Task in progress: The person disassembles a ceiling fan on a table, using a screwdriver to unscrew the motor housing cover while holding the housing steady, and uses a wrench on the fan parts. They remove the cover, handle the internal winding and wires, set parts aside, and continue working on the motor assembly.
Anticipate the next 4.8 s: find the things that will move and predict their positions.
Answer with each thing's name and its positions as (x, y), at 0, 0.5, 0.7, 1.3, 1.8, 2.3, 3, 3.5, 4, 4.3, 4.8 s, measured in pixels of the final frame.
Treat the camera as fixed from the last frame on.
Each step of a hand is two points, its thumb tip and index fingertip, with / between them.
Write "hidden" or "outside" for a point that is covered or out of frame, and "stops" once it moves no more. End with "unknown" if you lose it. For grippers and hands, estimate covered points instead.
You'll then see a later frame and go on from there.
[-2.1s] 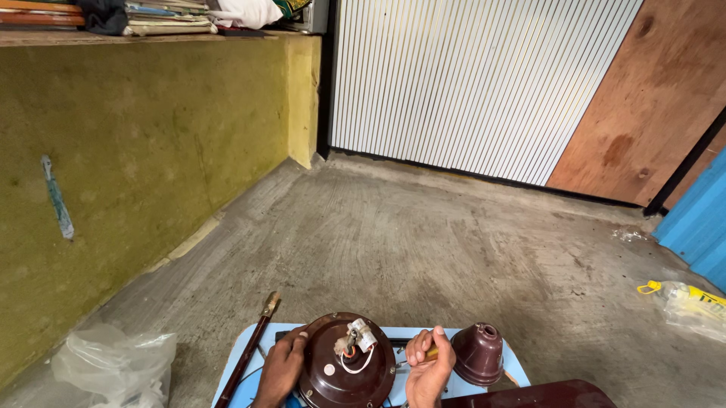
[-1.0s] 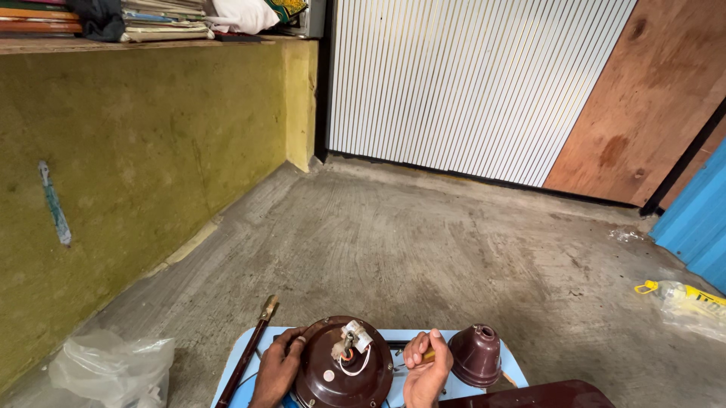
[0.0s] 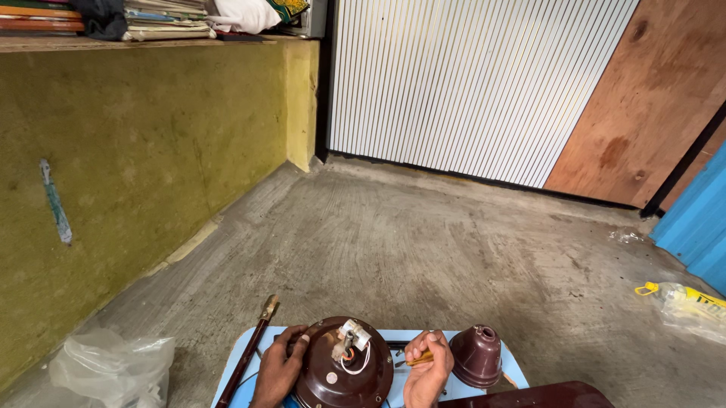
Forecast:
screwdriver with amber-yellow handle: (417, 359) (418, 359) (418, 359) (417, 357) (423, 362) (418, 360) (391, 381) (381, 394) (374, 384) (369, 383) (374, 376)
left hand: (303, 337)/(303, 328) (303, 336)/(303, 328) (303, 335)/(303, 329) (303, 335)/(303, 329) (296, 333)/(289, 340) (305, 338)/(301, 330) (309, 338)/(309, 329) outside/(357, 403) outside outside outside
right hand: (432, 336)/(428, 348) (431, 337)/(428, 348) (430, 337)/(427, 348) (429, 337)/(425, 350) (440, 338)/(431, 356) (437, 339)/(430, 352) (402, 344)/(403, 364) (379, 360)/(387, 379) (376, 356)/(372, 384) (372, 356)/(373, 383) (376, 345)/(375, 374)

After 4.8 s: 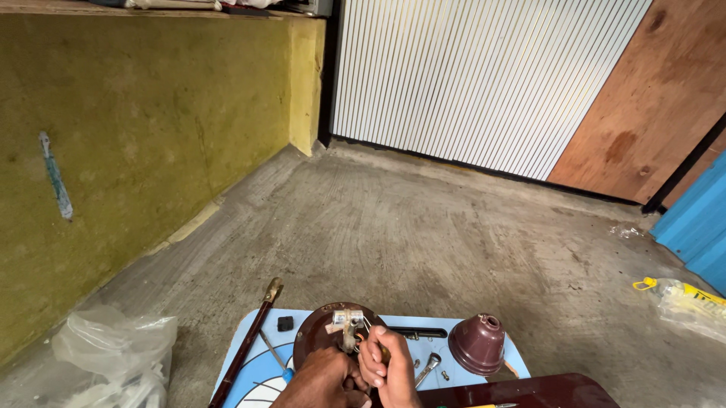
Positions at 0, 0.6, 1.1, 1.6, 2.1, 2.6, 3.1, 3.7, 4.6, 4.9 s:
screwdriver with amber-yellow handle: (379, 358) (373, 360) (381, 364) (377, 362) (380, 365) (382, 364) (384, 358) (411, 358) (398, 362) (401, 360)
left hand: (360, 402)/(354, 390) (332, 316)/(332, 302) (331, 311)/(333, 296) (329, 306)/(329, 298) (316, 306)/(321, 303) (315, 307)/(318, 306) (311, 309)/(316, 307) (302, 337)/(285, 345) (371, 398)/(376, 380) (374, 394)/(375, 381)
right hand: (381, 328)/(380, 356) (370, 332)/(375, 365) (382, 332)/(380, 363) (373, 332)/(379, 361) (382, 335)/(382, 362) (387, 334)/(383, 360) (388, 326)/(390, 349) (418, 323)/(415, 351) (409, 324)/(403, 353) (412, 325)/(404, 353)

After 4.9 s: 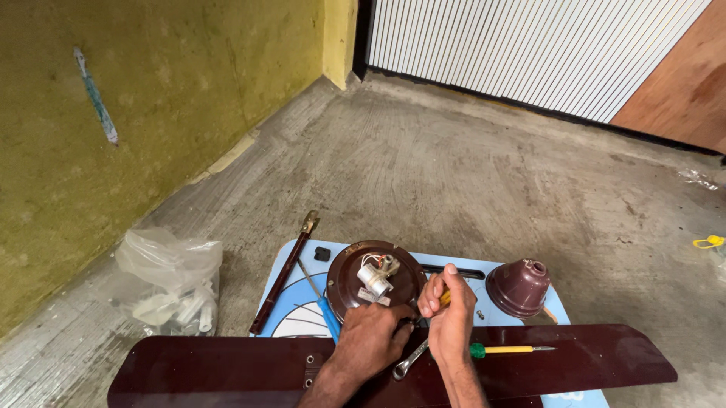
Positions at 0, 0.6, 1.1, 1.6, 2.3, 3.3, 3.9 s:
screwdriver with amber-yellow handle: (439, 301) (419, 313) (424, 306) (430, 306) (428, 302) (432, 300) (435, 298)
left hand: (409, 330)/(410, 318) (412, 332)/(410, 316) (410, 336)/(408, 318) (345, 236)/(344, 234) (387, 244)/(370, 246) (381, 248)/(370, 252) (384, 253)/(373, 251)
right hand: (453, 268)/(442, 294) (419, 276)/(417, 298) (424, 272)/(431, 302) (430, 271)/(436, 302) (428, 268)/(432, 299) (436, 266)/(437, 297) (440, 263)/(440, 292)

